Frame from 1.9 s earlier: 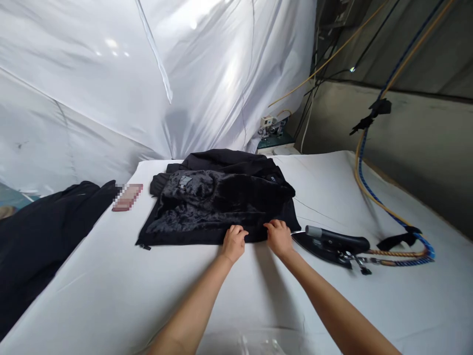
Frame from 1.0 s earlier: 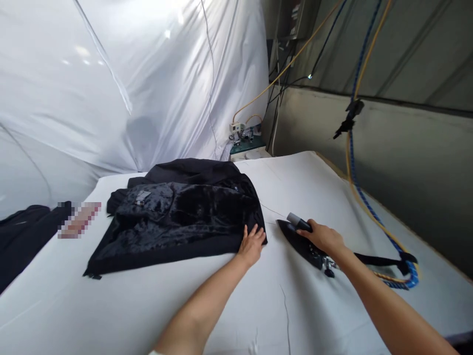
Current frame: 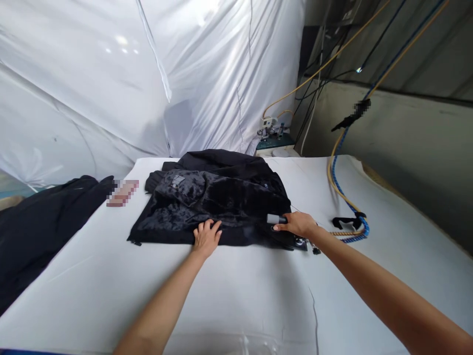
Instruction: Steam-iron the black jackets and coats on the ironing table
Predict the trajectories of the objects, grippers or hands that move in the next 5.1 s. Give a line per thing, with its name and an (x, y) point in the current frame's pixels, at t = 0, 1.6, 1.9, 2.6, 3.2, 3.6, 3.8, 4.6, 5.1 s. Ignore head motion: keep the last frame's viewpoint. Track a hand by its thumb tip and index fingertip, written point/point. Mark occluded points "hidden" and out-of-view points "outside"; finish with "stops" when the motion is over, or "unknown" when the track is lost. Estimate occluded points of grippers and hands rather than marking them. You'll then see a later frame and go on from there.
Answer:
black fleece-lined jacket: (217, 200) (207, 198) (204, 197) (198, 196) (199, 194) (197, 194) (194, 196) stops
black steam iron with hoses: (285, 233) (240, 231) (219, 232) (183, 231) (169, 239) (153, 233) (148, 233) (129, 230) (146, 233)
left hand: (219, 231)/(220, 222) (149, 241)/(153, 234) unknown
right hand: (274, 225)/(284, 223) (225, 226)/(235, 218) (205, 228)/(217, 219) (170, 226)/(188, 220) (158, 235)/(176, 228) (140, 230)/(157, 224) (135, 230)/(152, 223) (114, 225)/(134, 220) (132, 226)/(151, 222)

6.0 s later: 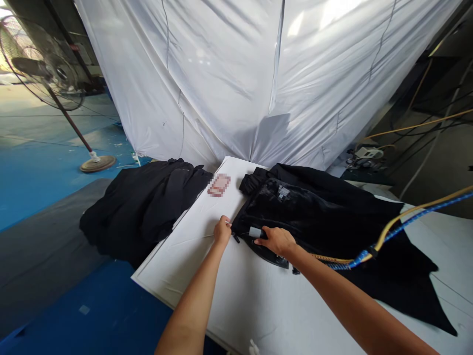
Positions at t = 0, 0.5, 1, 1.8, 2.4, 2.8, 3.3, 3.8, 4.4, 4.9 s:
black steam iron with hoses: (269, 248) (255, 235) (310, 262) (286, 249) (267, 245) (264, 241) (334, 274) (389, 304) (303, 262) (277, 247)
left hand: (228, 224)/(229, 221) (211, 228)/(214, 219) (233, 224)/(232, 218) (226, 221)/(226, 221) (220, 218)/(222, 214) (224, 223)/(226, 218) (258, 232)/(262, 227) (263, 243)/(266, 234) (234, 230)/(240, 226) (235, 229)/(237, 217)
right hand: (256, 239)/(264, 236) (243, 224)/(253, 224) (296, 251)/(301, 247) (272, 239)/(279, 236) (253, 235)/(261, 232) (250, 232)/(258, 229) (317, 259)/(322, 255) (364, 282)/(367, 277) (288, 251)/(292, 243) (263, 236)/(268, 232)

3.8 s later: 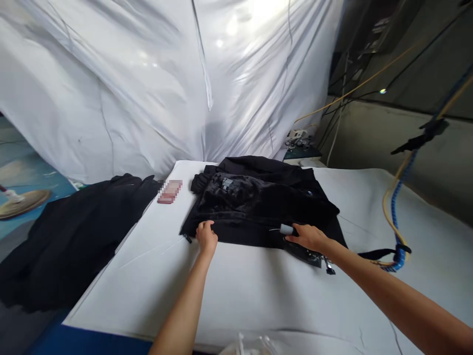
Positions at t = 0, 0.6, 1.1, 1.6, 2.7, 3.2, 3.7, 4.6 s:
black steam iron with hoses: (302, 246) (244, 236) (222, 231) (240, 235) (364, 258) (347, 247) (367, 247) (323, 242)
left hand: (211, 231)/(214, 223) (185, 229)/(192, 223) (187, 227)/(189, 215) (190, 220)/(194, 211) (266, 233)/(271, 229) (281, 225)/(282, 226) (286, 227)/(290, 224) (284, 216)/(287, 219)
right hand: (285, 235)/(290, 230) (228, 231)/(235, 223) (206, 226)/(214, 220) (225, 229)/(233, 223) (346, 237)/(352, 237) (335, 238)/(336, 232) (351, 229)/(355, 230) (315, 237)/(316, 231)

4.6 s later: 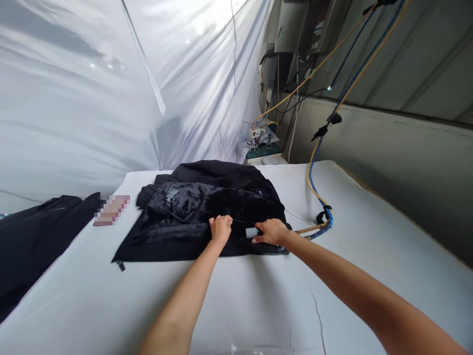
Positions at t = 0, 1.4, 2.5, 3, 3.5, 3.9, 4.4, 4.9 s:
black fleece-lined jacket: (207, 211) (211, 215) (191, 208) (223, 203) (220, 197) (224, 216) (223, 198) (226, 213)
black steam iron with hoses: (266, 242) (320, 233) (325, 228) stops
left hand: (229, 221)/(233, 222) (246, 236)/(246, 223) unknown
right hand: (253, 240)/(259, 231) (307, 212)/(316, 214) (227, 186)/(230, 181) (280, 221)/(290, 209) (277, 206)/(284, 200) (263, 237)/(277, 221) (253, 207)/(269, 196) (284, 224)/(283, 211)

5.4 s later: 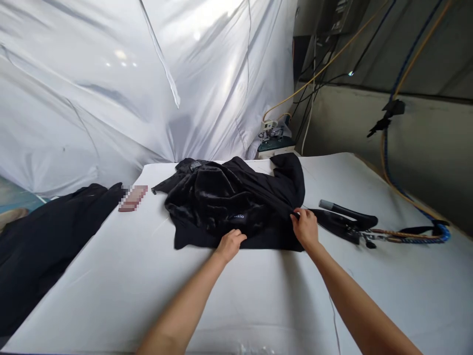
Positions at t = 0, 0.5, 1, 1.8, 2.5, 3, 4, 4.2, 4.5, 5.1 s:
black steam iron with hoses: (342, 223) (342, 223) (342, 223) (342, 223) (342, 223) (342, 223) (309, 249) (302, 245) (297, 244) (278, 244)
left hand: (238, 238)/(246, 239) (255, 241)/(260, 235) (269, 239)/(271, 227) (283, 253)/(290, 249) (280, 246)/(280, 231) (282, 248)/(279, 229) (262, 239)/(265, 228) (237, 243)/(241, 242) (237, 244)/(233, 236) (233, 245)/(227, 232)
right hand: (292, 214)/(292, 211) (303, 226)/(306, 225) (303, 211)/(314, 209) (296, 244)/(294, 236) (292, 251)/(286, 237) (309, 236)/(305, 224) (296, 238)/(308, 239) (289, 239)/(300, 238) (282, 237)/(293, 235) (261, 242)/(270, 235)

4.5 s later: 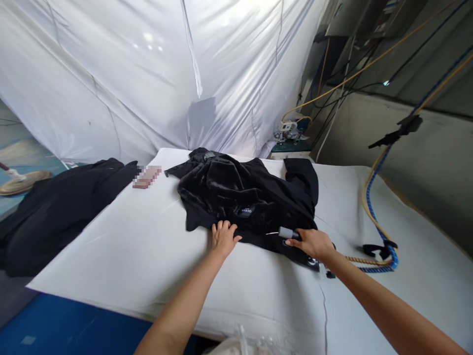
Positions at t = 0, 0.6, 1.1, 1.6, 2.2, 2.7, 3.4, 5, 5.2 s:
black fleece-lined jacket: (249, 197) (248, 196) (245, 196) (244, 194) (241, 190) (239, 188) (235, 188) (239, 192) (241, 193)
black steam iron with hoses: (299, 248) (279, 244) (259, 236) (251, 235) (233, 227) (219, 219) (209, 213) (243, 230) (241, 230)
left hand: (240, 236)/(237, 228) (236, 236)/(232, 223) (216, 228)/(214, 222) (211, 225)/(206, 208) (194, 218)/(191, 202) (192, 199)/(184, 189) (176, 198)/(178, 189) (192, 210)/(196, 206) (189, 210)/(197, 206)
right hand: (287, 237)/(297, 238) (265, 238)/(274, 234) (245, 229)/(255, 228) (237, 226)/(246, 221) (217, 218)/(228, 215) (204, 210)/(216, 209) (195, 201)/(207, 202) (230, 220)/(240, 215) (228, 218)/(239, 215)

